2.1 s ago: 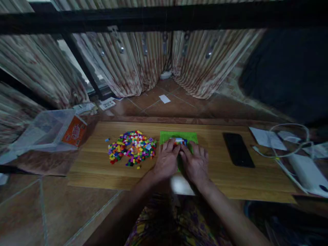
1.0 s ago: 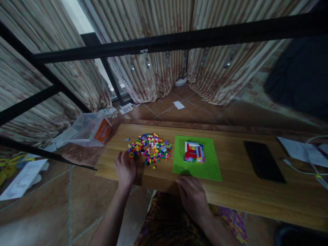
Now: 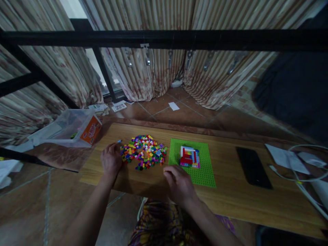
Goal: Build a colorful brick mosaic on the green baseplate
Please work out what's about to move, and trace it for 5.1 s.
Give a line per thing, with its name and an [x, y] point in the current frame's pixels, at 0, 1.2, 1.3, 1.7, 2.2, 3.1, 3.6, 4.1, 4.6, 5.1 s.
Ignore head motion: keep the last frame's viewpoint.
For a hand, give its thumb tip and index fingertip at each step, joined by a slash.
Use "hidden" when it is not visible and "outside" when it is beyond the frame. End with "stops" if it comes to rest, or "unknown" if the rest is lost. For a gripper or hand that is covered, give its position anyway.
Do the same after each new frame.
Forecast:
small yellow brick: hidden hidden hidden hidden hidden [144, 167] [194, 152] [196, 149] stops
right hand: [167, 172]/[163, 173] [195, 148]/[193, 149] [195, 147]/[193, 148] [195, 148]/[192, 149] [196, 146]/[194, 146] [144, 168]/[142, 167] [196, 155]/[192, 151] [201, 149]/[192, 147] [198, 147]/[195, 144] [196, 147]/[196, 145]

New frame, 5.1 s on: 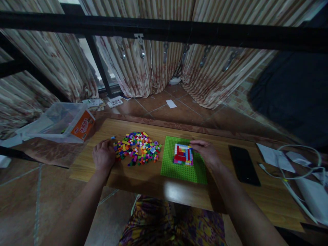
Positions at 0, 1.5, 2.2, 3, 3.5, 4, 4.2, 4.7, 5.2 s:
small magenta brick: hidden [135, 161] [163, 159] [198, 155] [192, 151] [193, 151] [192, 150] hidden hidden
right hand: [190, 145]/[190, 143] [135, 162]/[133, 160] [136, 161]/[132, 159] [198, 156]/[199, 153] [193, 154]/[194, 149] [192, 149]/[192, 149] [192, 149]/[192, 150] [200, 149]/[197, 152] [157, 169]/[154, 167]

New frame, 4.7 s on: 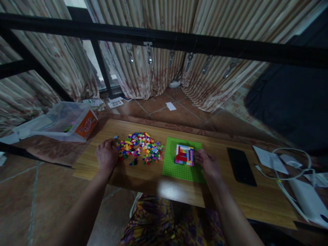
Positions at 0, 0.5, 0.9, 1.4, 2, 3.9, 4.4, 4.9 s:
golden yellow brick: hidden hidden hidden hidden [127, 151] [194, 158] stops
left hand: [113, 146]/[114, 141] [113, 147]/[114, 142] [113, 147]/[114, 142] [115, 147]/[119, 143] stops
right hand: [200, 150]/[198, 153] [160, 168]/[157, 166] [131, 171]/[128, 170] [142, 159]/[138, 160] [129, 153]/[128, 150] [195, 160]/[194, 158] [198, 158]/[193, 160] [194, 155]/[192, 158]

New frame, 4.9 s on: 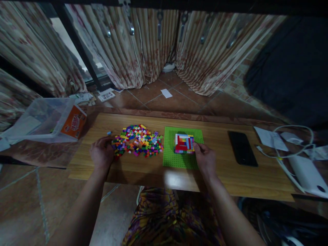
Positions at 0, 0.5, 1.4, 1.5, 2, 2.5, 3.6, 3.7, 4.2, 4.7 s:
long yellow brick: hidden hidden hidden hidden hidden [140, 133] [145, 143] [144, 148] [145, 160] [173, 164]
right hand: [194, 143]/[192, 146] [196, 144]/[191, 147] [148, 135]/[146, 134] [147, 129]/[144, 129] [143, 131]/[141, 131] [142, 134]/[139, 134] [142, 147]/[146, 144] [143, 151]/[145, 148] [142, 158]/[144, 159] [174, 165]/[173, 159]

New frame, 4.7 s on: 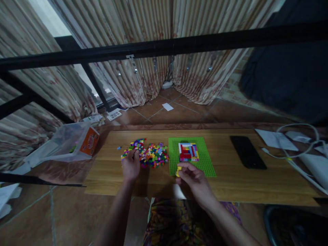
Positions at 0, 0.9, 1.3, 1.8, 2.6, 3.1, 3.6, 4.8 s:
long yellow brick: [178, 171] [196, 159] [196, 159] [184, 159] stops
left hand: [138, 152]/[140, 156] [148, 153]/[147, 150] [180, 160]/[182, 155] [178, 161]/[179, 157] [179, 159]/[181, 159] [180, 158]/[181, 160] [181, 158]/[181, 159] [134, 177]/[135, 173]
right hand: [179, 171]/[178, 167] [200, 161]/[199, 160] [200, 160]/[199, 159] [190, 160]/[187, 158] [189, 160]/[186, 159] [189, 161]/[186, 159] [189, 164]/[186, 160] [156, 172]/[152, 171]

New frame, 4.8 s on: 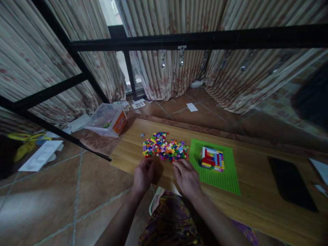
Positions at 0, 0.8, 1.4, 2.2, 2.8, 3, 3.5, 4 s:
small pink brick: hidden hidden [168, 157] [193, 172] [220, 166] stops
left hand: [153, 163]/[154, 161] [156, 166]/[159, 162] [166, 158]/[168, 158] [180, 164]/[179, 166] [166, 154]/[166, 151] stops
right hand: [175, 166]/[171, 164] [165, 162]/[160, 160] [171, 155]/[167, 153] [195, 169]/[193, 169] [224, 169]/[222, 166] [221, 166]/[220, 164] stops

